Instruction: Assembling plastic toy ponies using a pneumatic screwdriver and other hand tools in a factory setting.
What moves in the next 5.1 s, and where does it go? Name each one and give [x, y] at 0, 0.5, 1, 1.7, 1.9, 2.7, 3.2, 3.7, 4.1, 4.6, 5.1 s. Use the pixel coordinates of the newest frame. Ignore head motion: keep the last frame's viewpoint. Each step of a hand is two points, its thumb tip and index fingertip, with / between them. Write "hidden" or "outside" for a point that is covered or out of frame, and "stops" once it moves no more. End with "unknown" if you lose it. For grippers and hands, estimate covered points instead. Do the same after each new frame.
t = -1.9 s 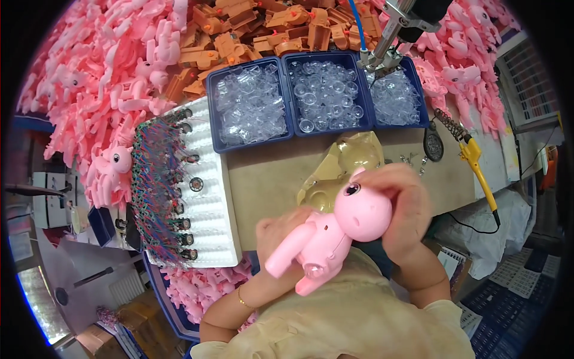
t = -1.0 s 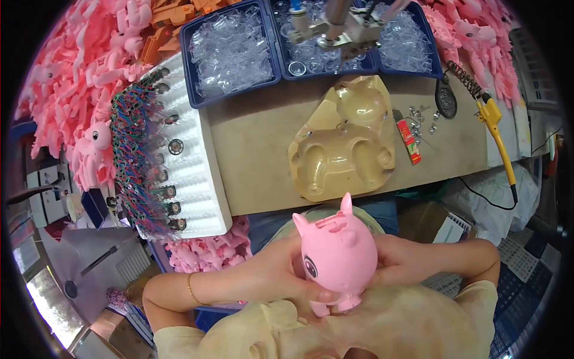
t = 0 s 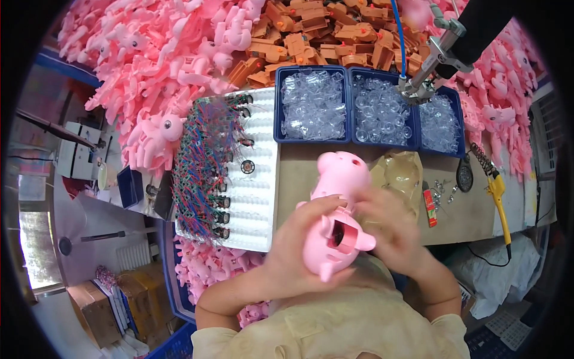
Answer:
assembled pink toy pony: [337, 215] [375, 215] [374, 220] [359, 208] [345, 208] [235, 263] hidden hidden hidden hidden hidden
pink pony half shell: hidden hidden hidden hidden hidden hidden hidden hidden hidden [486, 175] [395, 189]
orange plastic gearbox: hidden hidden hidden hidden hidden hidden hidden hidden hidden [259, 148] [307, 200]
left hand: [347, 276]/[337, 207] [378, 232]/[381, 176] [389, 236]/[383, 178] [367, 244]/[343, 169] [345, 228]/[332, 174] [189, 282]/[203, 258] [225, 204]/[228, 192] [286, 60]/[281, 61] [305, 49]/[279, 40] [236, 109]/[262, 109] [292, 187]/[300, 180]
right hand: [361, 233]/[359, 207] [392, 224]/[380, 199] [394, 230]/[386, 194] [349, 247]/[383, 174] [339, 245]/[371, 180] outside/[370, 353] [469, 116]/[469, 143] [452, 40]/[466, 30] [458, 27]/[457, 27] [524, 176]/[504, 153] [428, 179]/[428, 158]

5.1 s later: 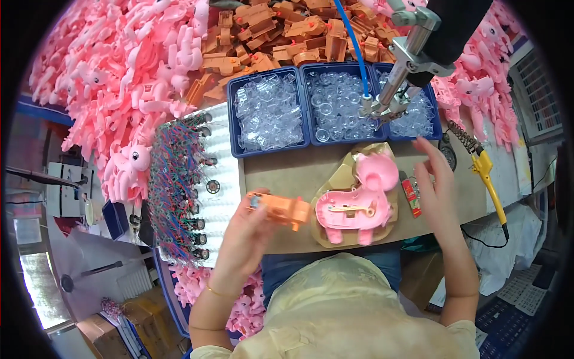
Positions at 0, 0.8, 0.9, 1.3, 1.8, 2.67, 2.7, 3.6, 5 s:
orange plastic gearbox: [280, 209] [340, 217] [344, 213] [357, 207] [362, 249] [371, 200] stops
colored wire harness with speaker: hidden hidden hidden hidden hidden hidden hidden [298, 229] [317, 252]
left hand: [260, 199]/[270, 189] [339, 232]/[330, 214] [343, 235]/[333, 211] [351, 229]/[347, 198] [350, 265]/[360, 233] [194, 138]/[186, 138] [195, 138]/[187, 138] [257, 227]/[257, 225] [308, 268]/[306, 262]
right hand: [410, 170]/[408, 146] [374, 222]/[373, 211] [372, 217]/[375, 208] [372, 209]/[372, 212] [385, 253]/[385, 225] [418, 193]/[411, 180] [416, 195]/[409, 183] [328, 245]/[337, 171] [326, 256]/[321, 251]

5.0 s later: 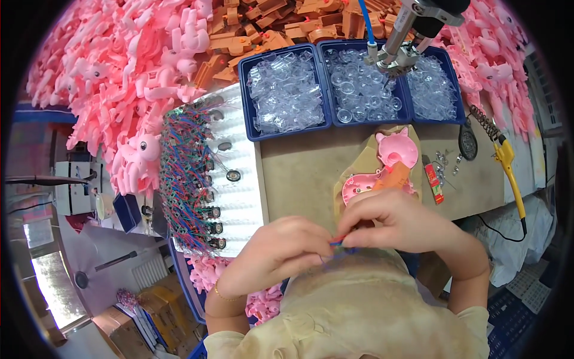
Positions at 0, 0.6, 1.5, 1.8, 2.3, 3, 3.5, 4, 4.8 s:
colored wire harness with speaker: [339, 244] [357, 242] [352, 247] [313, 261] [94, 222] hidden hidden hidden hidden
colored wire harness with speaker: hidden hidden hidden hidden hidden [193, 139] hidden hidden [353, 209]
left hand: [329, 261]/[327, 255] [332, 235]/[328, 232] [331, 234]/[330, 226] [278, 252]/[281, 245] [98, 232]/[101, 228] [192, 140]/[186, 139] [196, 122]/[196, 122] [129, 144]/[135, 144] [339, 232]/[332, 209]
right hand: [348, 248]/[342, 242] [378, 224]/[359, 214] [385, 210]/[375, 202] [383, 202]/[375, 194] [390, 185]/[383, 180] [365, 218]/[363, 213] [385, 218]/[383, 211] [348, 241]/[344, 230] [376, 211]/[377, 188]

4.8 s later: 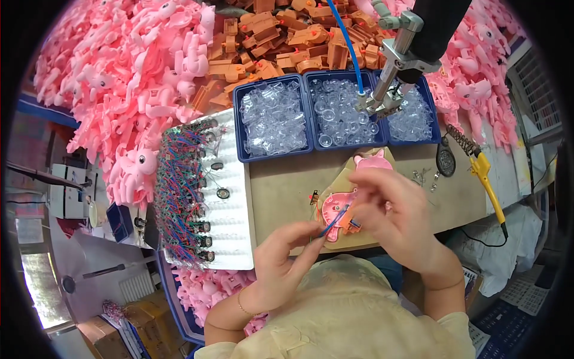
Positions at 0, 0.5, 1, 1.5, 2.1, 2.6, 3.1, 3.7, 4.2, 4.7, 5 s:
colored wire harness with speaker: [330, 220] [315, 203] [268, 179] [267, 168] [306, 202] [311, 211] stops
yellow soldering iron: [480, 166] [480, 166] [480, 166] [480, 166] [482, 163] [481, 216] [433, 245] [396, 267] stops
left hand: [318, 242]/[312, 221] [307, 225]/[304, 225] [270, 194]/[271, 186] [244, 184]/[242, 183] [324, 218]/[320, 213] [341, 239]/[343, 234] [346, 230]/[345, 228] stops
right hand: [349, 220]/[350, 199] [356, 190]/[355, 159] [297, 194]/[300, 186] [309, 184]/[312, 168] [484, 175]/[493, 158] [490, 235]/[503, 217] [449, 287]/[467, 245] [399, 300]/[417, 279] [397, 297]/[407, 278] [398, 295]/[405, 272] [400, 297]/[406, 269]

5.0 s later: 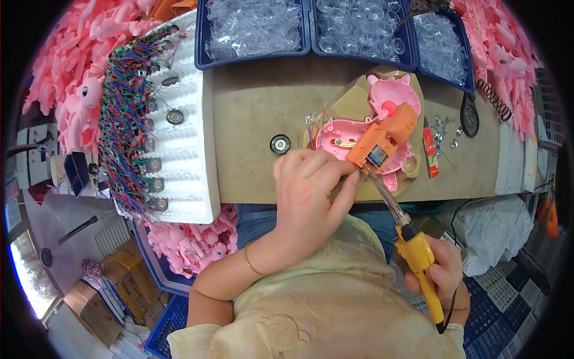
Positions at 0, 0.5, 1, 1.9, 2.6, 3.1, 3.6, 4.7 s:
colored wire harness with speaker: [305, 142] [305, 142] [313, 132] [316, 129] [317, 127] [318, 164] [325, 163] [312, 138]
yellow soldering iron: [415, 250] [445, 239] [462, 226] [440, 229] [443, 228] [472, 222] [477, 221] [438, 237]
left hand: [351, 176]/[349, 175] [349, 178]/[347, 177] [353, 172]/[353, 168] [353, 170]/[351, 171] [354, 172]/[351, 171] [275, 164]/[278, 147] [311, 205]/[319, 190] [344, 181]/[343, 176]
right hand: [403, 277]/[421, 247] [418, 276]/[448, 241] [437, 279]/[473, 239] [415, 274]/[447, 247] [418, 269]/[455, 247] [448, 279]/[480, 237] [445, 277]/[482, 234] [418, 285]/[445, 254]

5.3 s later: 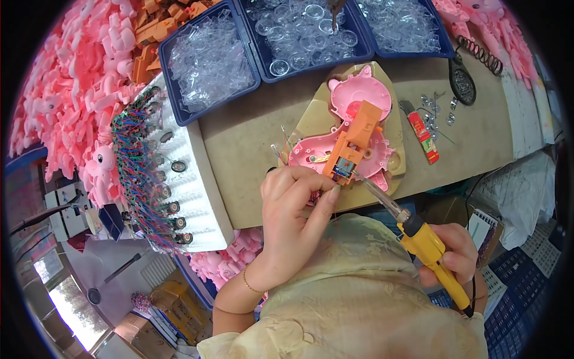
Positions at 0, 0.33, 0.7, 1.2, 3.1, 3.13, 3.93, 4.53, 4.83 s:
orange plastic gearbox: [352, 143] [352, 143] [352, 143] [361, 122] [329, 153] [329, 153] [329, 153] [329, 153] [327, 159]
colored wire harness with speaker: [289, 160] [305, 184] [298, 182] hidden hidden hidden hidden hidden [289, 180]
yellow soldering iron: [423, 242] [438, 229] [476, 200] [497, 185] [427, 228] [429, 229] [536, 135] [520, 84] [520, 84]
left hand: [331, 194]/[327, 189] [321, 195]/[323, 181] [309, 225]/[314, 217] [353, 157]/[359, 145] [342, 177]/[337, 175] [342, 177]/[336, 176] [329, 182]/[324, 183] [337, 181]/[331, 177] [280, 202]/[278, 198]
right hand: [412, 271]/[439, 259] [423, 273]/[448, 239] [474, 248]/[497, 203] [501, 214]/[514, 188] [421, 264]/[450, 244] [421, 264]/[451, 244] [544, 157]/[551, 136] [364, 140]/[365, 121] [350, 138]/[343, 121]

